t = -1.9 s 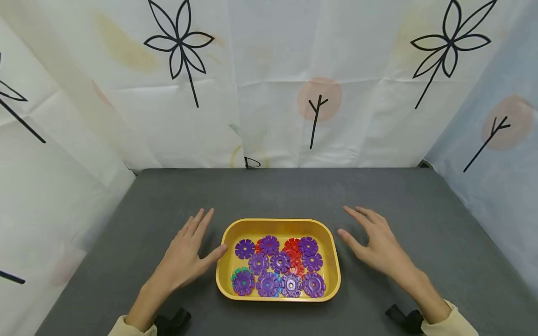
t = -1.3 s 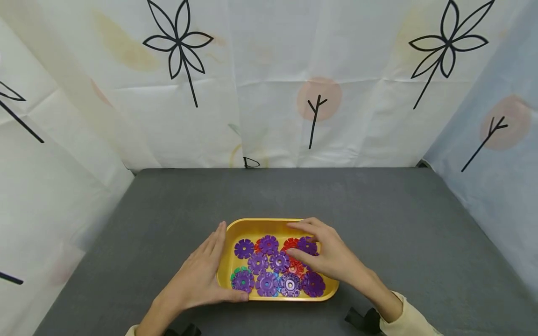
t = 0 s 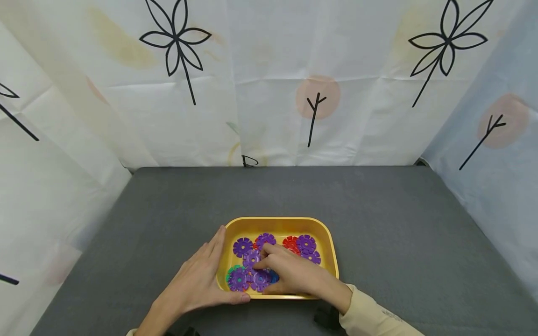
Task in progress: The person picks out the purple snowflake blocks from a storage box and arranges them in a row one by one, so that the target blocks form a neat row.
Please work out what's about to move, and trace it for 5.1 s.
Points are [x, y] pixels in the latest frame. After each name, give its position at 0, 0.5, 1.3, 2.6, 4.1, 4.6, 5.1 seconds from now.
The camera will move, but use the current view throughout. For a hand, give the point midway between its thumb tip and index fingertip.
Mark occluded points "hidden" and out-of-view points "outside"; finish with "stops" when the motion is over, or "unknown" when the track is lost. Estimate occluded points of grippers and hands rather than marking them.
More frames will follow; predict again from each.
yellow plastic storage tray: [277, 258] [275, 258] [260, 257] stops
purple snowflake block: [261, 279] [260, 274] [291, 202] [281, 200] [276, 200] stops
purple snowflake block: [252, 259] [252, 259] [252, 259] [252, 259] [252, 259] [252, 259] [238, 259]
left hand: [235, 259] [234, 261] [219, 261] stops
right hand: [253, 284] [251, 281] [286, 205] [282, 203] [245, 201] [224, 251] [231, 263]

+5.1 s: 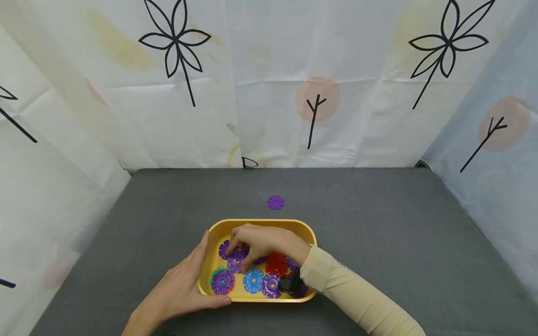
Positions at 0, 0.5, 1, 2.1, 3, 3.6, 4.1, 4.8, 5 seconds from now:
purple snowflake block: [236, 263] [237, 263] [238, 261] [255, 216] [296, 195] [291, 201] stops
left hand: [217, 264] [218, 263] [217, 263] [217, 263] [217, 263] [216, 236] [221, 221] stops
right hand: [230, 265] [230, 267] [230, 267] [250, 220] [292, 198] [286, 204] stops

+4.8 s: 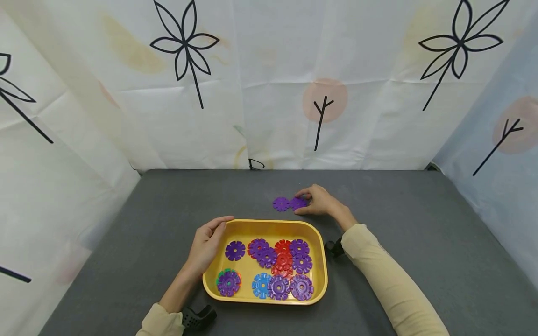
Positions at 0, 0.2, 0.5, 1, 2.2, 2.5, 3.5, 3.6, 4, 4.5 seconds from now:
right hand: [295, 206] [294, 206] [294, 207] [293, 186] [224, 247] [226, 255] [232, 265] [232, 265] [235, 266] [234, 259]

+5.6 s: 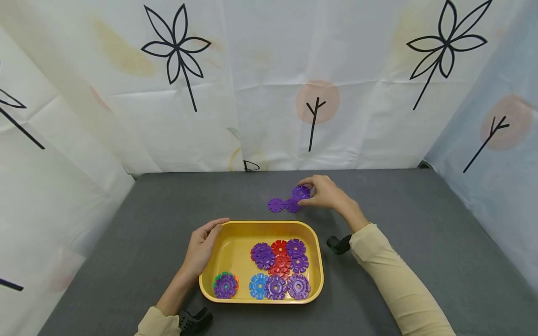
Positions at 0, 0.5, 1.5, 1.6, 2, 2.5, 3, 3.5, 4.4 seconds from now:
purple snowflake block: [301, 193] [309, 203] stops
right hand: [297, 196] [307, 204] [307, 204] [306, 205] [297, 193] [255, 210] [224, 258] [223, 281] [224, 292]

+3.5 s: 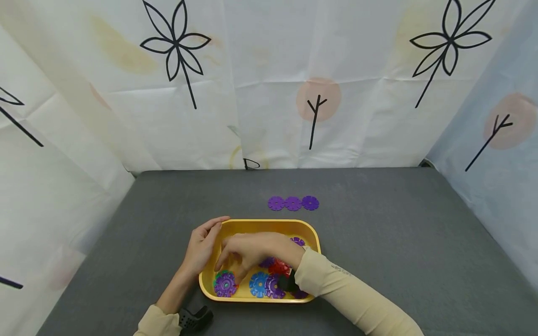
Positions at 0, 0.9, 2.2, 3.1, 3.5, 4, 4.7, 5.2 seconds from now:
purple snowflake block: [225, 285] [228, 282] [248, 233] [310, 197] [327, 197] [330, 202] stops
right hand: [223, 280] [224, 291] [244, 240] [306, 199] [323, 199] [327, 203] stops

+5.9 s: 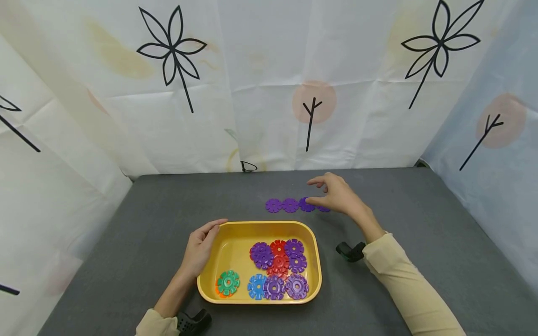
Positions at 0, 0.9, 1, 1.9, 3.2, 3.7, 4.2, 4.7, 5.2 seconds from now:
purple snowflake block: [263, 258] [263, 258] [263, 258] [260, 257] [251, 259] [252, 258] [246, 252] [251, 238] [274, 220]
right hand: [307, 195] [249, 222] [245, 229] [252, 268] [245, 265] [247, 267] [242, 261] [245, 243] [269, 223]

